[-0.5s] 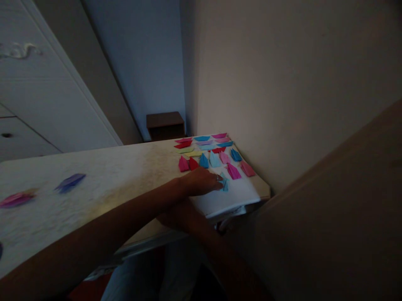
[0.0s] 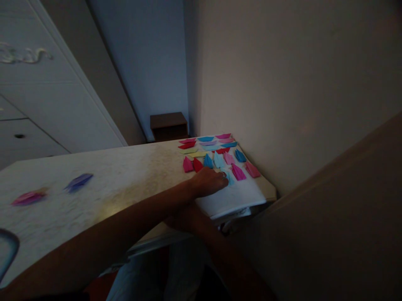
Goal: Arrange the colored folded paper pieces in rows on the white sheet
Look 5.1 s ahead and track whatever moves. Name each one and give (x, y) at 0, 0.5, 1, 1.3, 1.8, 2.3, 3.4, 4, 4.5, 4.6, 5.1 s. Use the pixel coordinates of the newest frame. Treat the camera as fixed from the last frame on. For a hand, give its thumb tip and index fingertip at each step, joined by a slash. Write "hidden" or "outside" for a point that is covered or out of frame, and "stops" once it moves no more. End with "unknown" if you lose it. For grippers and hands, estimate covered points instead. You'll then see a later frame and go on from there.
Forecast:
purple folded paper boat: (79, 181) (79, 181) (79, 181) (79, 181) (77, 186) (67, 191) (210, 184) (211, 179) stops
left hand: (222, 182)/(222, 185) (219, 188)/(216, 187) (129, 206)/(128, 218) (80, 229)/(78, 245) (65, 233)/(64, 248) (64, 232)/(65, 246) (74, 227)/(72, 239) (75, 225)/(72, 238) (69, 225)/(68, 241) (68, 225)/(67, 242) (31, 219)/(39, 215)
right hand: (160, 212)/(156, 194) (165, 215)/(157, 197) (156, 213)/(154, 210) (123, 203)/(117, 195) (86, 185)/(73, 185) (69, 201)/(67, 183) (208, 190)/(213, 177) (210, 184)/(212, 178) (165, 198)/(165, 198) (154, 199)/(155, 200) (138, 209)/(143, 208)

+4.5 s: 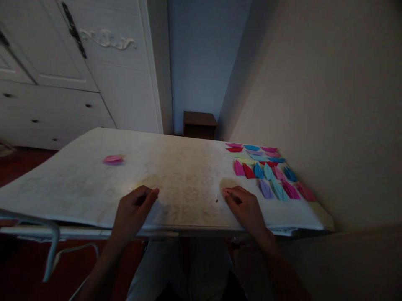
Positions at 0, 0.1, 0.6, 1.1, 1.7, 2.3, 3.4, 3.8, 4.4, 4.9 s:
pink folded paper boat: (114, 160) (114, 160) (114, 160) (113, 159) (149, 168) (240, 181) (253, 191) stops
left hand: (158, 191)/(153, 204) (158, 191)/(153, 204) (124, 177)/(126, 175) (109, 164)/(117, 157) (156, 172)/(154, 174) (245, 179)/(235, 179) (253, 196)/(251, 186) (255, 194)/(253, 187) (237, 186)/(239, 184) (171, 189)/(174, 192)
right hand: (227, 192)/(223, 192) (218, 191)/(214, 191) (203, 195)/(201, 195) (202, 195)/(202, 195) (203, 199)/(199, 200) (228, 215)/(221, 217) (236, 218)/(229, 219) (238, 217)/(231, 216) (236, 209)/(229, 210) (194, 187)/(191, 190)

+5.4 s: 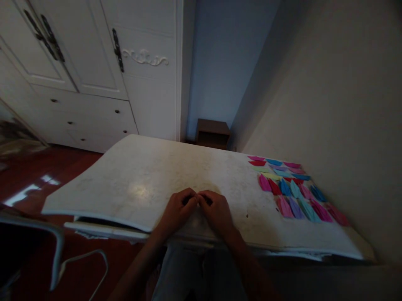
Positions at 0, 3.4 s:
left hand: (195, 198)/(197, 204) (281, 255)/(276, 276)
right hand: (199, 196)/(195, 197) (204, 206)/(200, 207)

